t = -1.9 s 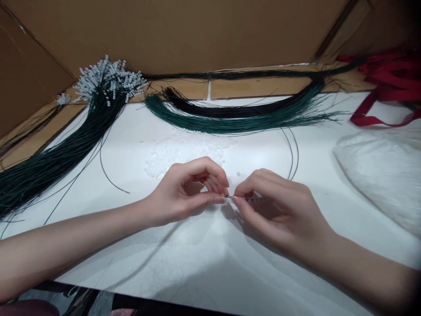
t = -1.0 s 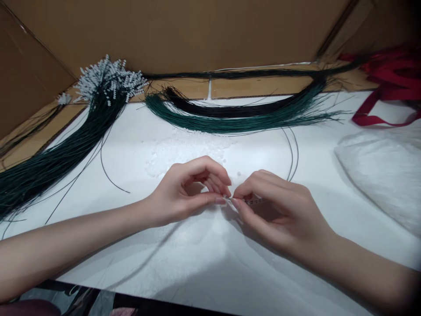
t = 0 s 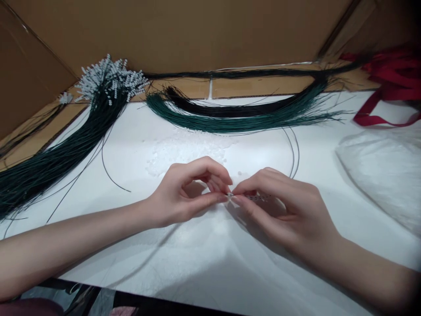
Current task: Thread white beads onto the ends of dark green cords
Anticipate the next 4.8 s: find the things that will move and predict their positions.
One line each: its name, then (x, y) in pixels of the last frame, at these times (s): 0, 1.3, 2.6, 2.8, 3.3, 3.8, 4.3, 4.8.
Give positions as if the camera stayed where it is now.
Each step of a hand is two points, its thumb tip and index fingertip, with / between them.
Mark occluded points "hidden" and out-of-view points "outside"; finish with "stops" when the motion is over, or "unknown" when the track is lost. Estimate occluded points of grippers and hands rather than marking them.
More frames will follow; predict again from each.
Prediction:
left hand: (226, 202)/(230, 187) (225, 194)/(228, 187) (224, 200)/(231, 187) (224, 202)/(230, 187) (225, 204)/(226, 192) (221, 193)/(231, 184) (217, 169)/(220, 169) (210, 173)/(220, 179)

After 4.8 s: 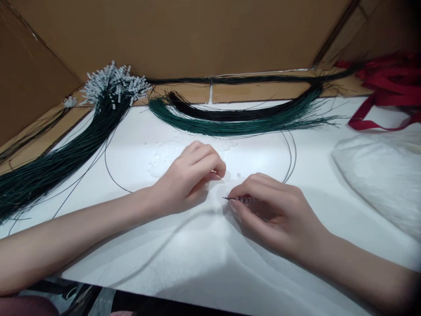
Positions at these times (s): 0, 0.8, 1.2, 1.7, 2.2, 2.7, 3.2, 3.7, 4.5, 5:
left hand: (211, 174)/(220, 181) (223, 199)/(220, 195) (226, 202)/(223, 195) (226, 200)/(228, 192) (224, 199)/(229, 191) (225, 200)/(229, 195) (225, 201)/(229, 195) (230, 208)/(229, 197) stops

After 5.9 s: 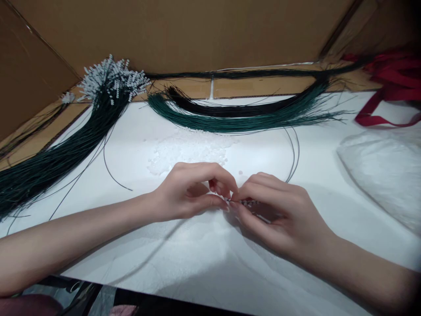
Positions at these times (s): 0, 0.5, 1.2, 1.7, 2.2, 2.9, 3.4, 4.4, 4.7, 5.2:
left hand: (231, 205)/(234, 195) (231, 205)/(233, 193) (226, 198)/(236, 192) (224, 201)/(236, 197) (221, 204)/(232, 196) (223, 204)/(238, 187) (226, 202)/(238, 194) (223, 207)/(236, 201) (222, 211)/(234, 205) (221, 213)/(228, 206)
right hand: (239, 202)/(238, 213) (238, 201)/(238, 213) (238, 200)/(235, 203) (242, 205)/(238, 209) (240, 205)/(240, 209) (242, 205)/(241, 212) (239, 204)/(240, 207) (235, 207)/(238, 212) (236, 208)/(242, 215) (236, 209)/(240, 216)

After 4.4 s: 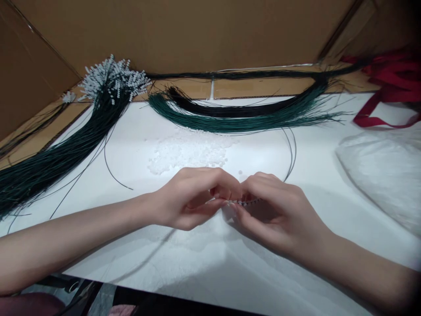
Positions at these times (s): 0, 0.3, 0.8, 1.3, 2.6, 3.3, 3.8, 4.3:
dark green cord with white beads: (251, 202) (251, 204) (252, 206) (255, 202) (259, 205) (259, 206) (260, 203) (258, 201)
left hand: (223, 206)/(235, 200) (222, 210)/(234, 203) (221, 212)/(228, 204) (226, 196)/(242, 184) (235, 216)/(258, 181) (243, 217)/(255, 184) (234, 208)/(247, 183) (227, 202)/(248, 180)
right hand: (235, 206)/(238, 211) (236, 207)/(241, 214) (236, 209)/(239, 215) (240, 207)/(236, 209) (237, 208)/(235, 211) (234, 205)/(234, 213) (232, 203)/(230, 207) (237, 199)/(242, 196)

